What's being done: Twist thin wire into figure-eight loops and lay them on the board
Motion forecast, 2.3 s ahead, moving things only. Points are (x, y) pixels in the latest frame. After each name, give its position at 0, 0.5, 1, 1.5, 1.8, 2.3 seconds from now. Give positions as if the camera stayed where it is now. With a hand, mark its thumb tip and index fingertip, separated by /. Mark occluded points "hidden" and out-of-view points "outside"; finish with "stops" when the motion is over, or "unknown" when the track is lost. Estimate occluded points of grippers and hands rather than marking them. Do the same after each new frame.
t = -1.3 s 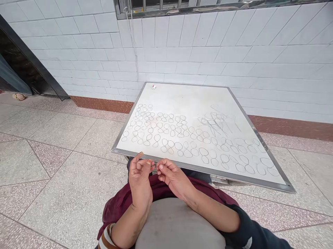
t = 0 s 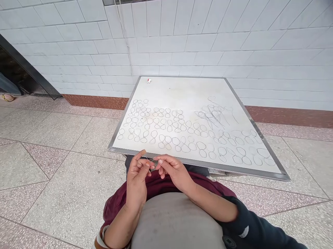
thin wire piece: (155, 162) (156, 162) (154, 164) (155, 169) (156, 167) (157, 164)
left hand: (149, 162)/(144, 152) (150, 163)/(147, 153) (149, 163)/(146, 153) (150, 166)/(149, 155) (149, 164)/(149, 152) (140, 160)/(142, 151)

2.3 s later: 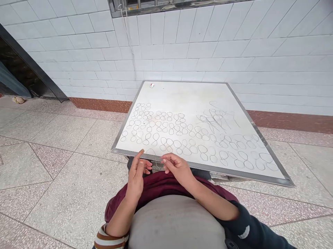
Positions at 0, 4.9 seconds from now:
right hand: (163, 160)/(161, 159) (230, 91)/(229, 91)

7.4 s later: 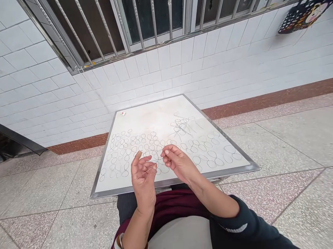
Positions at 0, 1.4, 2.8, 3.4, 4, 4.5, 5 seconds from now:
thin wire piece: (159, 156) (141, 172) (139, 209) (138, 189) (131, 195) (131, 201) (140, 203)
left hand: (156, 165)/(140, 152) (143, 179)/(131, 165) (143, 187)/(139, 175) (132, 185)/(125, 174) (126, 185)/(119, 176) (126, 194)/(118, 181) (130, 202)/(122, 185)
right hand: (165, 151)/(165, 151) (143, 170)/(142, 170) (140, 178)/(139, 177) (139, 191)/(141, 188) (135, 202)/(134, 200) (144, 201)/(136, 204) (153, 194)/(148, 199)

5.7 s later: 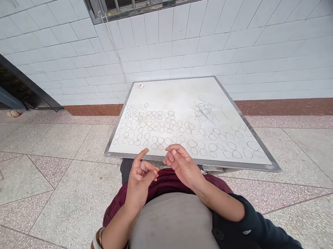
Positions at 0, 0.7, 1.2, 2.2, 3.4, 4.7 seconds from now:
thin wire piece: (162, 160) (168, 177) (162, 178) (160, 171) (159, 171) (156, 166)
left hand: (156, 169)/(147, 151) (166, 179)/(156, 154) (164, 176)/(156, 156) (153, 166)/(143, 153) (153, 166)/(150, 154) (150, 165)/(147, 151)
right hand: (174, 150)/(168, 151) (164, 169)/(159, 176) (159, 174)/(160, 182) (162, 162)/(155, 160) (161, 163)/(156, 168) (159, 161)/(159, 162)

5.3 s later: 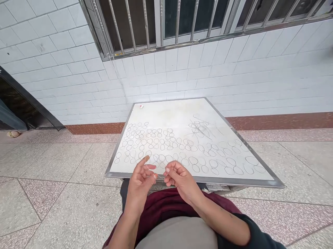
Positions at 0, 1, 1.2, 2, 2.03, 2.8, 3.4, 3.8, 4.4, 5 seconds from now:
thin wire piece: (161, 178) (162, 183) (160, 184) (160, 188) (160, 188) (158, 190) (162, 188) stops
left hand: (157, 172)/(149, 157) (156, 180)/(158, 174) (151, 178)/(153, 172) (151, 179)/(149, 171) (151, 179)/(149, 170) (155, 178)/(149, 166) (156, 181)/(154, 168) (160, 186)/(158, 170) (159, 185)/(154, 168) (157, 183)/(149, 169)
right hand: (165, 168)/(167, 171) (164, 175)/(162, 174) (163, 176)/(162, 175) (161, 179)/(162, 182) (161, 179)/(162, 182) (158, 181)/(161, 186) (159, 177)/(162, 181) (159, 180)/(162, 183) stops

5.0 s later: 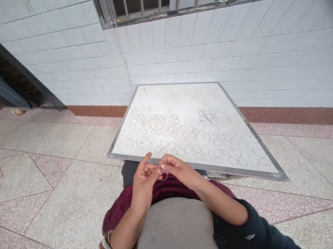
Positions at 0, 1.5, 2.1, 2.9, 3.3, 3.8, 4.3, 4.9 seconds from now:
thin wire piece: (163, 174) (158, 174) (157, 175) (156, 173) stops
left hand: (159, 167)/(151, 153) (156, 166)/(152, 157) (156, 166)/(152, 158) (158, 167)/(152, 158) (158, 166)/(151, 157) (161, 167)/(155, 157) (159, 166)/(152, 157) (161, 170)/(156, 159)
right hand: (161, 164)/(162, 168) (157, 167)/(159, 165) (157, 170)/(160, 166) (159, 165)/(159, 166) (160, 164)/(157, 164) (161, 166)/(161, 165) (160, 162)/(160, 164) (160, 165)/(158, 164)

